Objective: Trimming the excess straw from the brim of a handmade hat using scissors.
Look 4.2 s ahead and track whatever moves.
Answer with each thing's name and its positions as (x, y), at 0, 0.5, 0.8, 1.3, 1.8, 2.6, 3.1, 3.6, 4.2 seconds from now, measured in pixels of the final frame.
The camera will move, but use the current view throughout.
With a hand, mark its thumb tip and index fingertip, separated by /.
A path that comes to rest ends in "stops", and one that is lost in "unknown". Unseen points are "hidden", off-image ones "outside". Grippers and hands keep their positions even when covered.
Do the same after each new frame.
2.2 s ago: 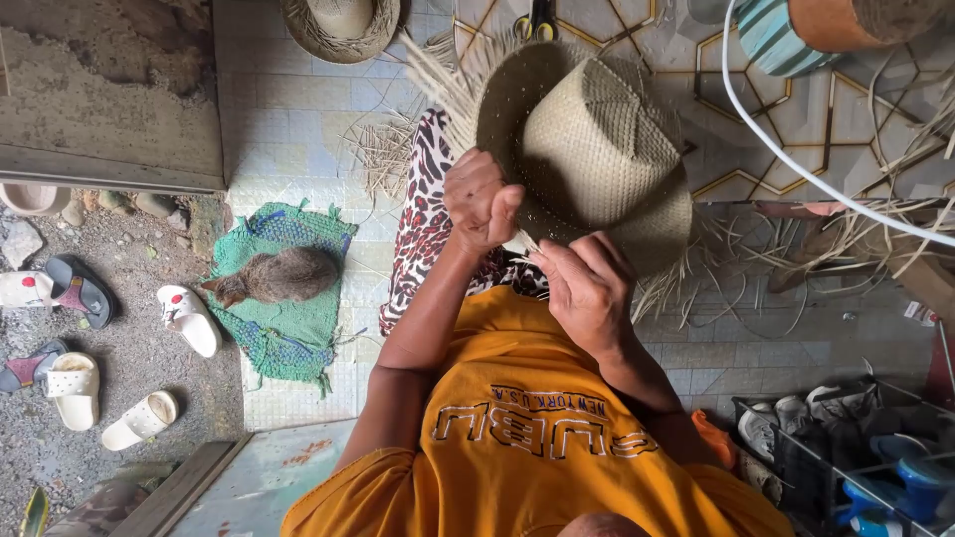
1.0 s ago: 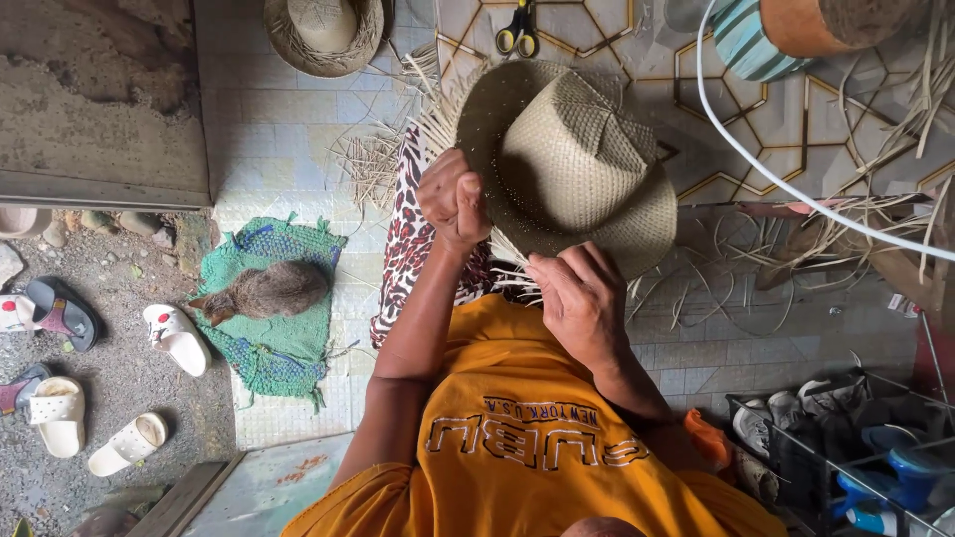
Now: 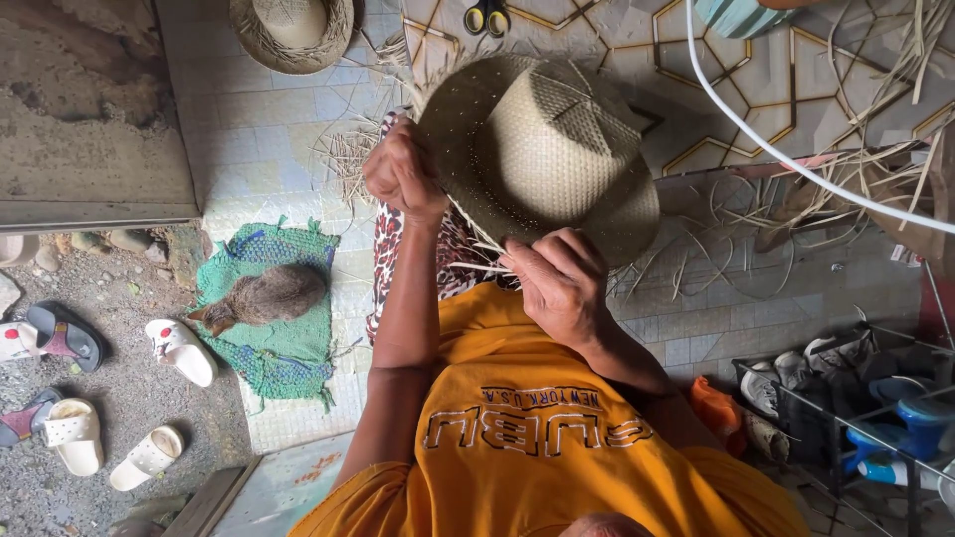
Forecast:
woven straw hat with long untrimmed fringe: (540, 157) (545, 150) (559, 148) (557, 148) (551, 154) (566, 161) (560, 149) (555, 161) (546, 176)
left hand: (400, 140)/(426, 175) (415, 158)/(441, 189) (490, 203)/(493, 224) (486, 195)/(481, 223) (454, 178)/(465, 207) (497, 190)/(505, 217) (503, 200)/(505, 224) (475, 183)/(484, 214) (449, 184)/(473, 208)

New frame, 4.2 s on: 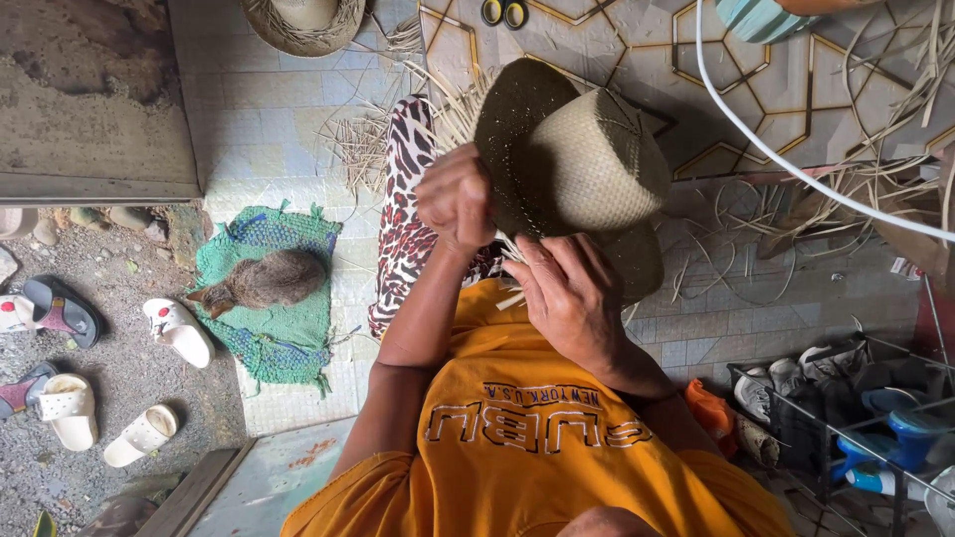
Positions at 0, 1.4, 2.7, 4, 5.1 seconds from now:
woven straw hat with long untrimmed fringe: (570, 172) (560, 183) (561, 202) (506, 104) (559, 70)
left hand: (469, 175)/(491, 200) (416, 140)/(446, 177) (394, 135)/(437, 176) (181, 173)/(218, 164) (527, 171)/(508, 94)
right hand: (508, 258)/(514, 237) (522, 276)/(522, 268) (534, 287)/(534, 275) (615, 164)/(612, 158) (579, 180)/(586, 176)

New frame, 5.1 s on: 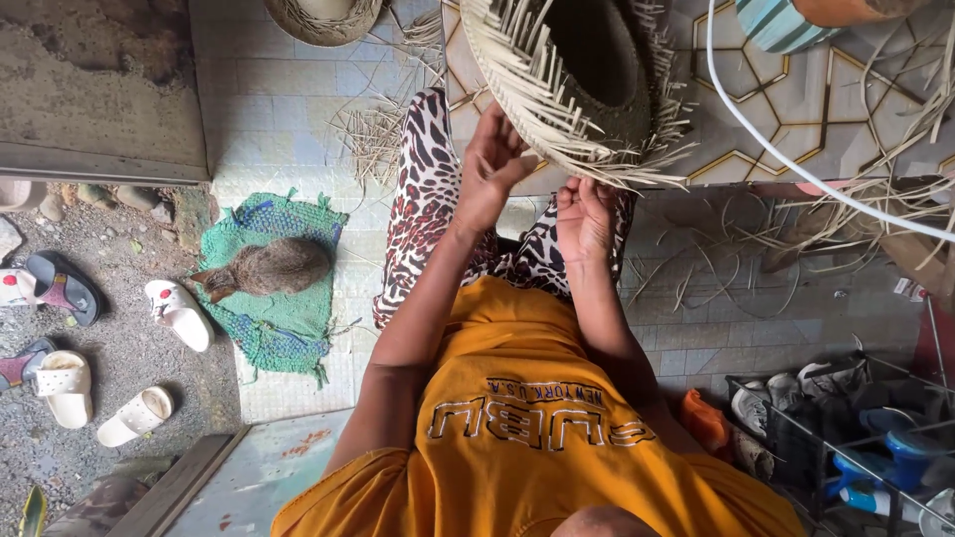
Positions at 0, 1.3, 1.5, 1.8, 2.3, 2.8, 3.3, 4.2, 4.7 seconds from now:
woven straw hat with long untrimmed fringe: (575, 72) (586, 77) (581, 77) (579, 75) (576, 80) (584, 83) (603, 88) stops
left hand: (537, 170)/(523, 92) (531, 124)/(518, 101) (510, 106)/(519, 118) (517, 118)/(514, 99) (497, 96)/(503, 103) (507, 117)/(504, 109) (524, 128)/(521, 114) (522, 120)/(517, 117) (527, 118)/(523, 117)
right hand: (587, 182)/(594, 179) (547, 166)/(543, 150) (542, 167)/(537, 155) (553, 169)/(557, 146) (542, 166)/(539, 163) (550, 165)/(549, 159) (559, 169)/(555, 163) (577, 176)/(576, 167) (580, 181)/(581, 167)

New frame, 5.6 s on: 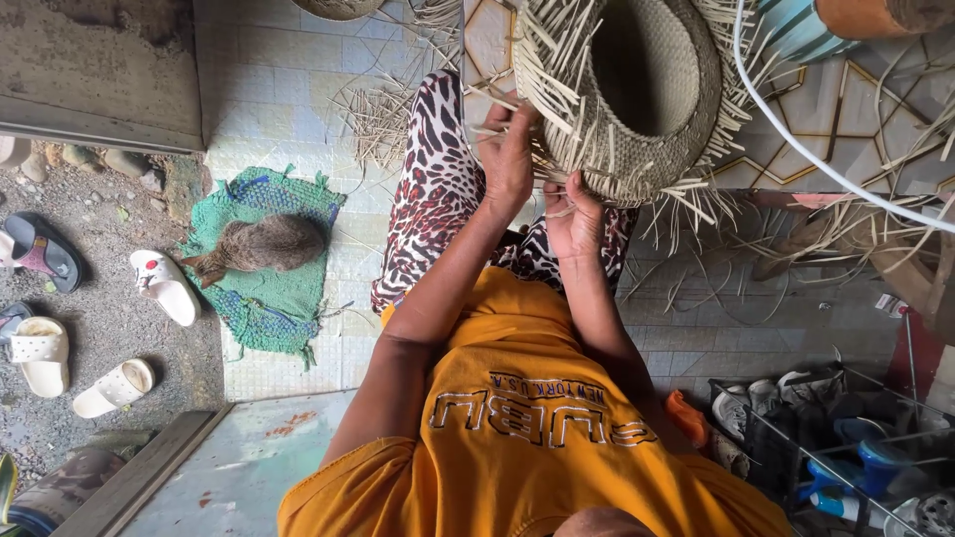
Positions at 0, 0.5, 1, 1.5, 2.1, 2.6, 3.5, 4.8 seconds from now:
woven straw hat with long untrimmed fringe: (627, 87) (627, 90) (626, 88) (633, 90) (632, 93) (639, 93) (650, 97) (648, 97)
left hand: (529, 108)/(534, 108) (532, 110)/(539, 113) (538, 113)/(536, 113) (546, 117)/(540, 124) (539, 111)/(537, 120) (554, 123)/(548, 129) (570, 133)/(564, 132) (554, 125)/(555, 115)
right hand: (571, 181)/(571, 179) (575, 181)/(575, 179) (585, 179)/(586, 173) (584, 180)/(584, 175) (570, 181)/(571, 180) (572, 173)/(566, 170) (599, 177)/(587, 165) (585, 190)/(586, 188)

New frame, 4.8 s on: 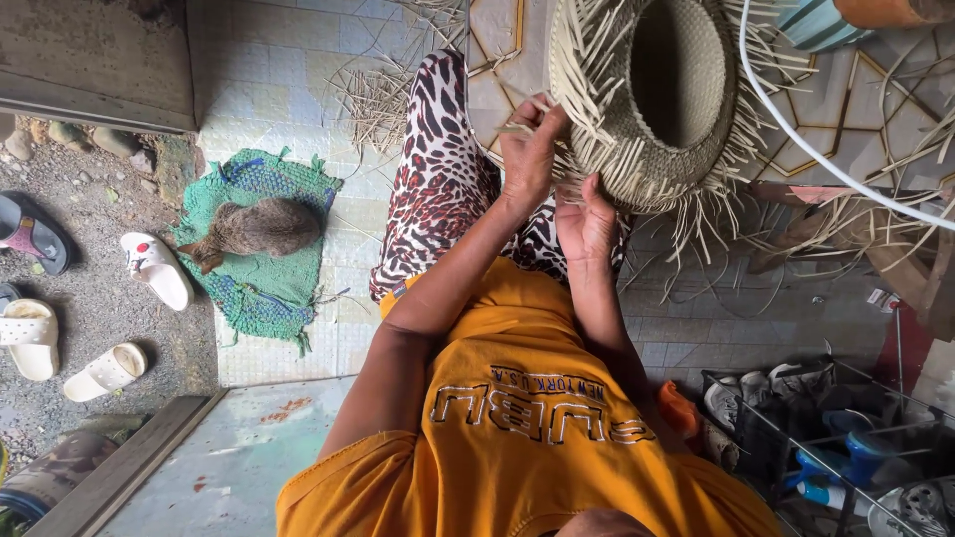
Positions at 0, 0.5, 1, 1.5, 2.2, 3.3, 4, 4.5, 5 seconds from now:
woven straw hat with long untrimmed fringe: (657, 87) (657, 93) (664, 95) (674, 99) (659, 113) (149, 144) (179, 151) (178, 147) (191, 148)
black and yellow scissors: hidden hidden hidden hidden hidden outside outside (600, 19) (605, 44)
left hand: (559, 114)/(561, 104) (567, 111)/(565, 120) (568, 124)/(564, 128) (573, 136)/(579, 135) (557, 79)/(566, 80) (90, 197)/(44, 172) (118, 195)/(100, 206) (149, 178)/(119, 192) (167, 175)/(136, 175)
right hand: (589, 182)/(590, 180) (593, 180)/(591, 172) (597, 179)/(591, 172) (595, 188)/(591, 166) (591, 218)/(587, 205) (585, 67)/(595, 33) (574, 41)/(578, 29) (588, 60)/(610, 35) (627, 89)/(633, 57)

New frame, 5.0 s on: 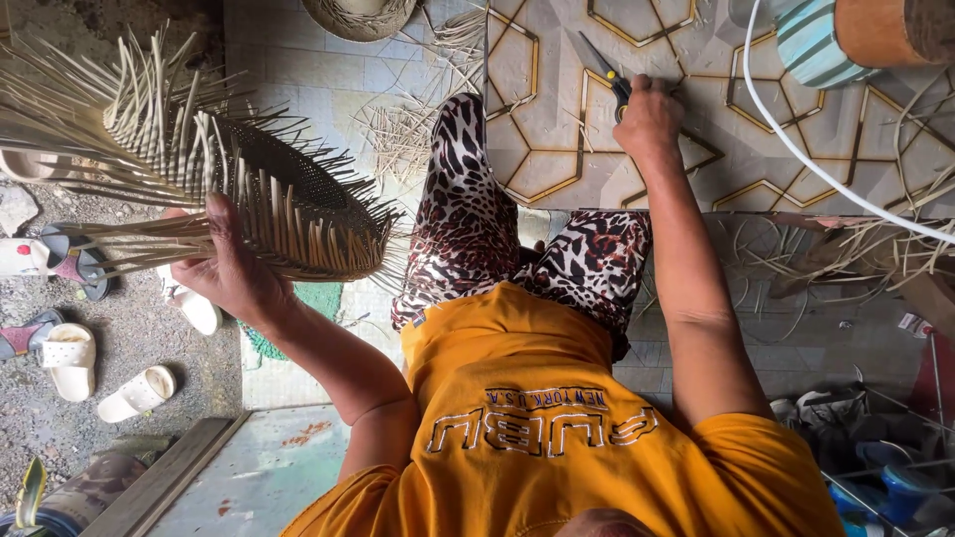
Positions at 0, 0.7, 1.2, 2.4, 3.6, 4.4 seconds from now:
woven straw hat with long untrimmed fringe: (231, 186) (384, 79) (603, 137) (605, 127) (616, 104) (604, 124)
black and yellow scissors: (613, 79) (674, 118) (761, 167) (586, 225) (611, 181) (584, 213)
left hand: (211, 211)/(183, 211) (447, 183)/(444, 150) (563, 240)/(562, 245) (513, 222)/(490, 194) (533, 193)/(509, 178) (537, 180)/(531, 185)
right hand: (636, 120)/(641, 90) (653, 143)/(667, 128) (720, 181)/(752, 174) (580, 246)/(594, 220) (604, 200)/(621, 182) (584, 255)/(583, 221)

